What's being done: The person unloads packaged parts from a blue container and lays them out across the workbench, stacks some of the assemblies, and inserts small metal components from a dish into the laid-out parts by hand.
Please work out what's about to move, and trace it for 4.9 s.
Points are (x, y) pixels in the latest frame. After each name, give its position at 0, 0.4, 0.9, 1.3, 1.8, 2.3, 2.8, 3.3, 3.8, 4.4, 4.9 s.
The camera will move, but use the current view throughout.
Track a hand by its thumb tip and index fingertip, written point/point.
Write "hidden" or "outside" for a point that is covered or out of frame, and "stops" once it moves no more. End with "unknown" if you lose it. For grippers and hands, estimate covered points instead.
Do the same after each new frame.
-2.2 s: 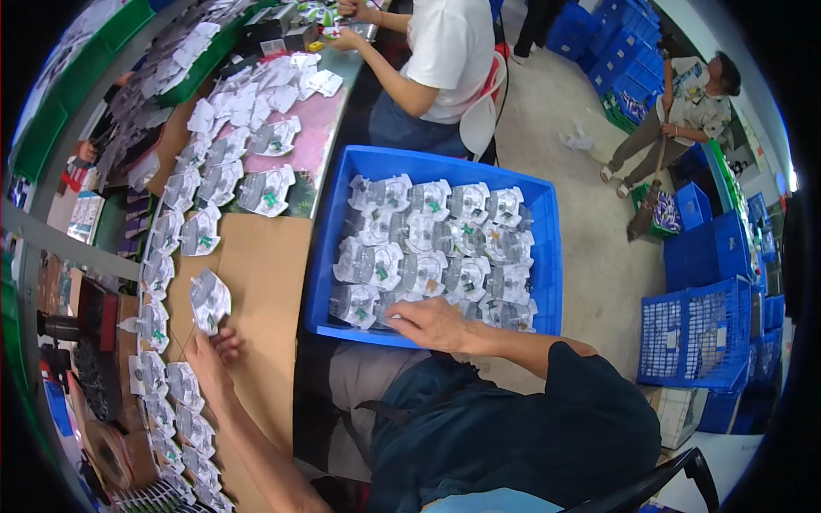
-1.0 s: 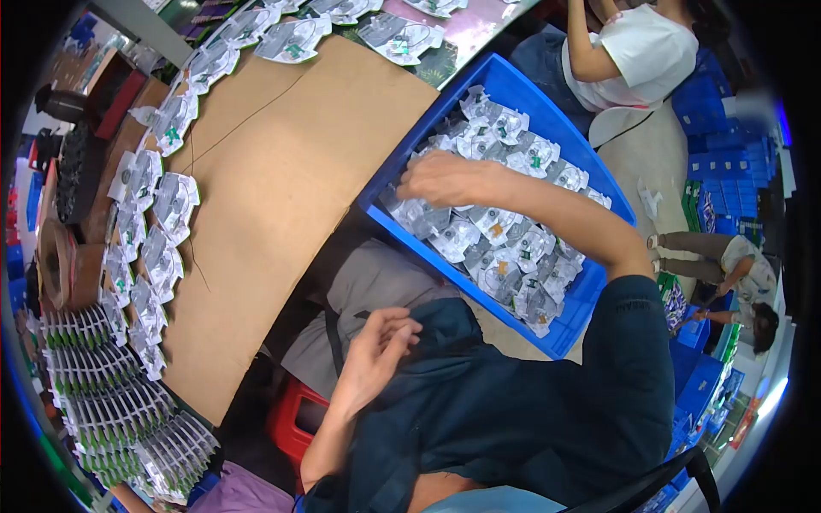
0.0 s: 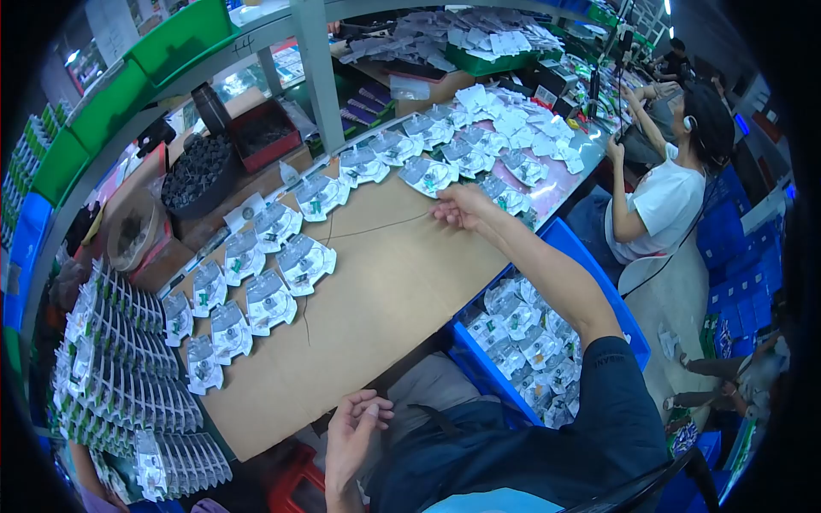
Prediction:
white plastic assembly with green part: (427, 176) (497, 248) (518, 359) stops
white plastic assembly with green part: (305, 263) (305, 263) (305, 263) (305, 263) (308, 261) (535, 292) (556, 262) stops
white plastic assembly with orange part: (230, 331) (230, 331) (230, 331) (230, 331) (230, 331) (230, 331) (270, 363) (261, 359) (340, 360) (418, 256) (413, 261)
left hand: (374, 407)/(373, 393) (388, 405)/(388, 393) (430, 403)/(427, 393) (363, 398)/(364, 385) (247, 374)/(236, 359) (252, 364)/(249, 355) (284, 389)/(275, 378) (259, 382)/(255, 377) (330, 392)/(318, 377) (407, 278)/(398, 269) (351, 323)/(347, 311)
right hand: (438, 193)/(436, 201) (526, 259)/(523, 270) (535, 346)/(534, 344) (513, 325)/(512, 321) (336, 267)/(334, 254) (556, 314)/(552, 296) (543, 260)/(542, 260) (545, 269)/(543, 263) (447, 351)/(434, 351) (498, 285)/(488, 285) (463, 250)/(459, 245)

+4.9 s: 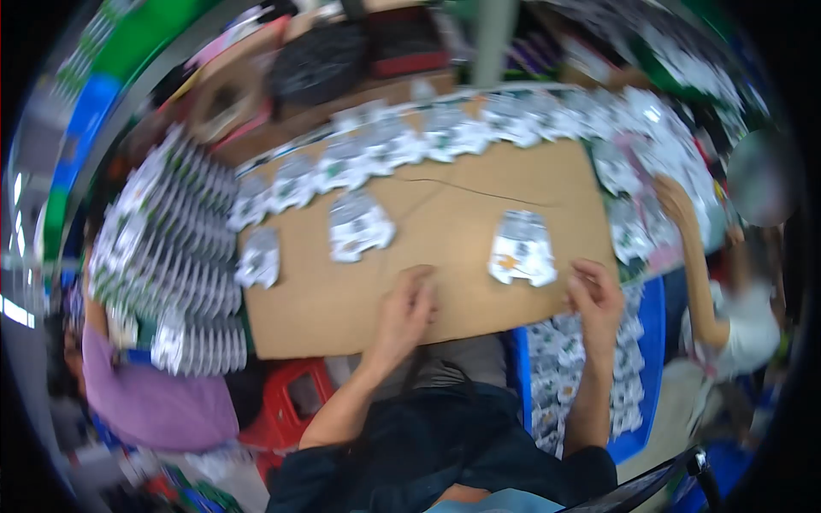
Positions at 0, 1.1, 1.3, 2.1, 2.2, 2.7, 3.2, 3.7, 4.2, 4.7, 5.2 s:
small metal components: hidden hidden hidden (460, 218) (482, 234) (586, 296) (580, 332) (561, 354) (542, 374) (541, 366) (509, 393)
left hand: (429, 287)/(429, 272) (426, 296)/(426, 284) (426, 295)/(426, 284) (453, 223)/(462, 210) (489, 243)/(493, 226) (577, 295)/(578, 289) (583, 330)/(585, 331) (556, 350)/(559, 344) (543, 373)/(543, 367) (541, 366)/(542, 359) (509, 392)/(509, 386)
right hand: (572, 276)/(571, 267) (420, 41)/(421, 39) (419, 32)/(417, 27) (470, 233)/(459, 233) (501, 245)/(503, 245) (603, 309)/(604, 297) (674, 236)/(673, 231) (662, 229)/(664, 231) (662, 226)/(665, 226) (668, 263)/(663, 260) (491, 418)/(484, 413)

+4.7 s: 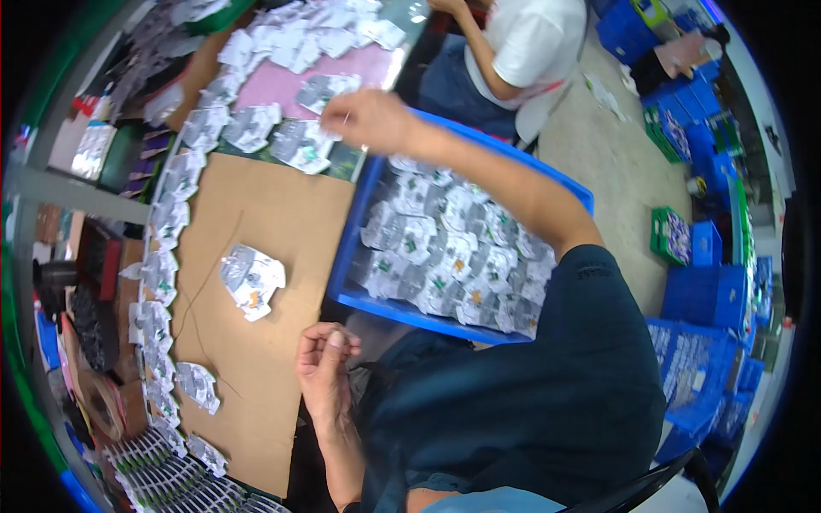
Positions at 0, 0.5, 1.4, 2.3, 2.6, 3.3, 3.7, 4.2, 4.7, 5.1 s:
white plastic assembly with orange part: (251, 280) (251, 280) (251, 280) (264, 286) (344, 251) (449, 166) stops
small metal components: (339, 333) (372, 360) (341, 365) hidden hidden hidden hidden (325, 352) (308, 379) (296, 399)
left hand: (337, 335)/(334, 328) (369, 361)/(364, 356) (339, 368)/(334, 352) (260, 349)/(262, 337) (262, 349)/(264, 339) (264, 348)/(268, 338) (273, 345)/(281, 339) (318, 352)/(335, 355) (315, 366)/(326, 353) (297, 400)/(303, 388)
right hand: (327, 127)/(330, 125) (400, 379)/(399, 377) (385, 370)/(382, 366) (291, 275)/(289, 261) (389, 255)/(376, 236) (445, 182)/(447, 176) (421, 210)/(416, 202) (343, 361)/(341, 349) (349, 373)/(345, 364) (299, 397)/(289, 396)

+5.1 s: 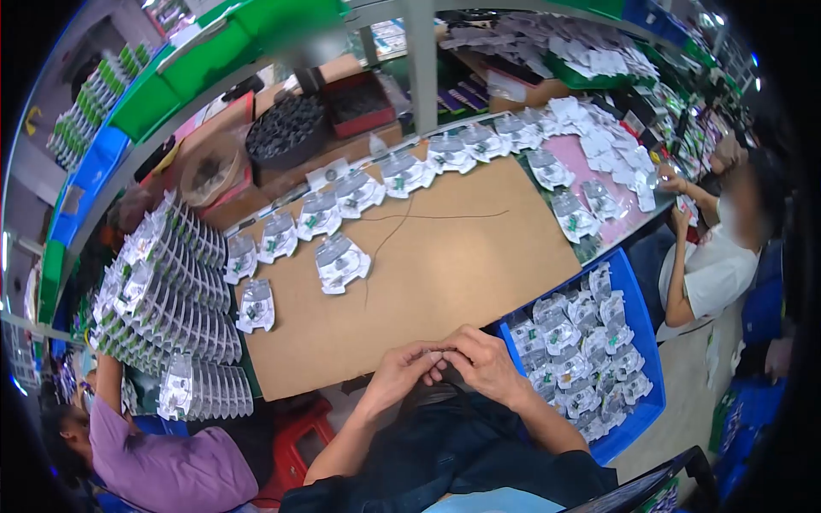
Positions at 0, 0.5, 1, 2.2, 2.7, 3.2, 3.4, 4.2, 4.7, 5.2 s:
white plastic assembly with green part: (407, 173) (407, 173) (479, 242) (622, 338) stops
white plastic assembly with green part: (482, 141) (482, 141) (482, 141) (482, 141) (482, 141) (488, 156) (552, 214) (628, 364) stops
white plastic assembly with green part: (450, 154) (450, 154) (450, 154) (450, 154) (450, 154) (450, 154) (450, 154) (450, 154) (450, 154) (471, 172)
small metal components: (439, 353) (354, 328) hidden hidden (440, 326) hidden hidden hidden hidden hidden
left hand: (435, 355)/(445, 352) (352, 327)/(361, 327) (399, 337)/(406, 335) (499, 342)/(509, 336) (436, 324)/(448, 323) (415, 319)/(422, 322) (447, 328)/(452, 331) (522, 353)/(525, 352) (477, 340)/(487, 341) (432, 339)/(440, 341)
right hand: (451, 354)/(446, 345) (428, 174)/(432, 194) (507, 261)/(500, 262) (609, 277)/(599, 271) (510, 167)/(509, 172) (514, 170)/(512, 178) (569, 245)/(560, 244) (626, 367)/(621, 361) (549, 225)/(541, 219) (491, 190)/(490, 177)

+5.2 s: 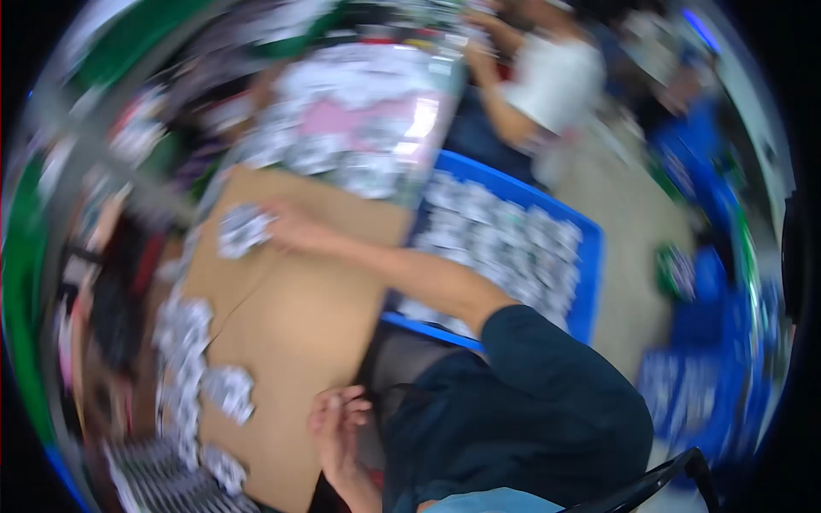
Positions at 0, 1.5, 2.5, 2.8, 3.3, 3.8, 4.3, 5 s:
white plastic assembly with green part: (244, 230) (573, 242) hidden hidden hidden hidden (569, 242) (569, 242)
white plastic assembly with green part: (189, 324) (189, 324) (189, 324) (189, 324) (189, 324) (189, 324) (244, 324) (445, 224)
white plastic assembly with orange part: (230, 391) (230, 391) (230, 391) (230, 391) (230, 391) (230, 391) (227, 389) (306, 354)
left hand: (332, 398)/(340, 391) (429, 362)/(436, 356) (300, 411)/(298, 389) (196, 364)/(200, 354) (130, 244)/(129, 238) (154, 340)/(145, 329) (238, 412)/(222, 404) (309, 389)/(296, 374)
right hand: (271, 229)/(263, 216) (572, 253)/(579, 255) (311, 408)/(301, 403) (294, 359)/(287, 351) (308, 326)/(303, 323) (225, 319)/(221, 308) (264, 306)/(261, 296) (464, 209)/(462, 204)

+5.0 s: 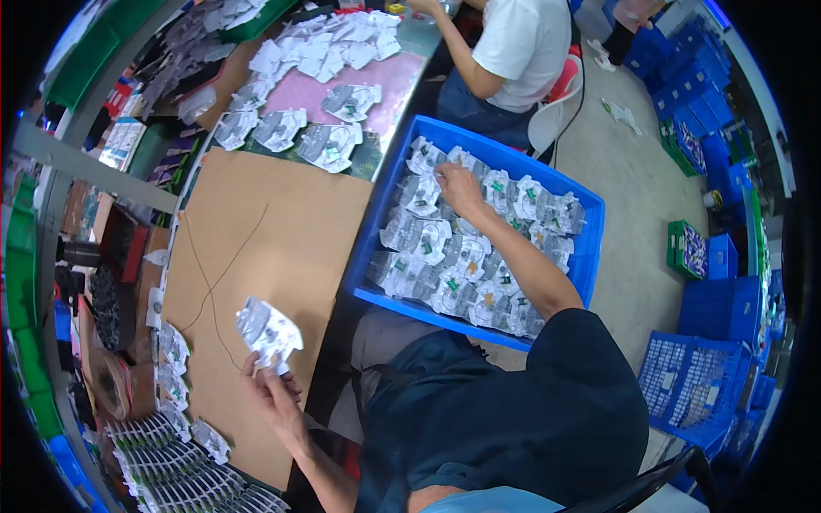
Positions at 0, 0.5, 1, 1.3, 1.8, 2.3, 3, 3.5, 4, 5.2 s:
white plastic assembly with orange part: (268, 333) (442, 259) (463, 179) (463, 186) (462, 198) (462, 210) (462, 210) (462, 210) (462, 210) hidden
white plastic assembly with green part: (173, 346) (173, 346) (173, 346) (173, 346) (182, 345) (493, 241) (503, 223) (522, 227) (522, 227) hidden
white plastic assembly with green part: (172, 386) (172, 386) (172, 386) (172, 386) (179, 384) (247, 375) (252, 368) (410, 300) (554, 246) hidden
left hand: (268, 368)/(258, 353) (439, 295)/(428, 275) (294, 362)/(281, 347) (201, 405)/(190, 404) (204, 397)/(193, 391) (279, 388)/(266, 377) (259, 392)/(243, 381) (403, 332)/(393, 319) (511, 320)/(507, 295) (238, 469)/(228, 466)
right hand: (441, 177)/(440, 171) (472, 250)/(468, 240) (482, 192)/(482, 183) (270, 297)/(265, 285) (191, 332)/(189, 326) (516, 229)/(513, 223) (528, 213)/(520, 204) (466, 312)/(466, 288) (580, 239)/(576, 230) (218, 449)/(210, 429)

